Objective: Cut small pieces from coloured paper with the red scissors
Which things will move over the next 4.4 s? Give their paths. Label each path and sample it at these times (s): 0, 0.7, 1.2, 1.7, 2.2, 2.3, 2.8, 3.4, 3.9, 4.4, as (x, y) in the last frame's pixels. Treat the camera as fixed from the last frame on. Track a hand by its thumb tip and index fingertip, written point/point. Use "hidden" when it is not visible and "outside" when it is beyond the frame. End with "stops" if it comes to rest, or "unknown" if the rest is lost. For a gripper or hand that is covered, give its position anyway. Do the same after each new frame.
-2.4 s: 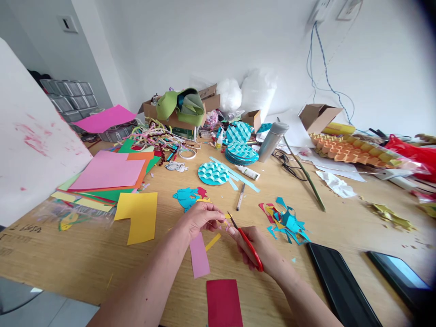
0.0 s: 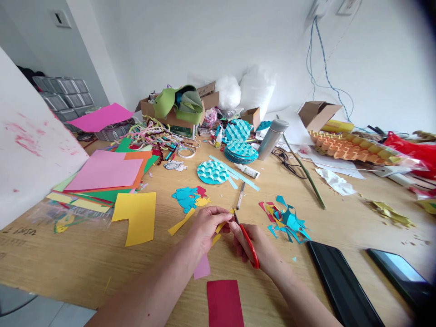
small yellow paper strip: (223, 223) (223, 223) (222, 223) (230, 217) (225, 214) (226, 215) (227, 216) stops
right hand: (227, 225)/(236, 246) (227, 225)/(237, 246) (227, 225)/(238, 246) (228, 223)/(239, 245) (228, 226)/(239, 251) (227, 228)/(239, 253) stops

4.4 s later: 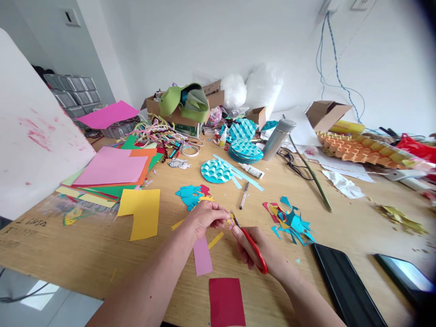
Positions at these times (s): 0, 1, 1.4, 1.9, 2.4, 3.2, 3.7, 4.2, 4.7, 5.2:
small yellow paper strip: (231, 217) (231, 216) (232, 217) (223, 220) (226, 225) (229, 227) (228, 227) (228, 227) (228, 227) (234, 218)
right hand: (229, 228)/(241, 254) (228, 229)/(242, 251) (229, 228)/(244, 251) (231, 225)/(240, 252) (231, 224)/(240, 250) (230, 224)/(239, 247) (229, 224)/(241, 249) (230, 225)/(242, 249) (230, 224)/(242, 247) (231, 223)/(243, 245)

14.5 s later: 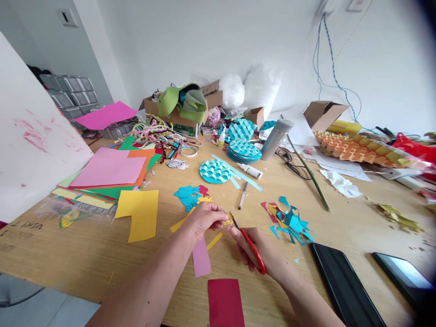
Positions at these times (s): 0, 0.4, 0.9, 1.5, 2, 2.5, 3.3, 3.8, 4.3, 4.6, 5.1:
right hand: (227, 230)/(242, 256) (226, 230)/(241, 254) (226, 230)/(241, 254) (231, 223)/(241, 245) (229, 227)/(239, 251) (229, 227)/(240, 251) (227, 228)/(239, 250) (227, 228)/(240, 249) (228, 228)/(242, 247) (229, 226)/(241, 247) (228, 228)/(241, 253)

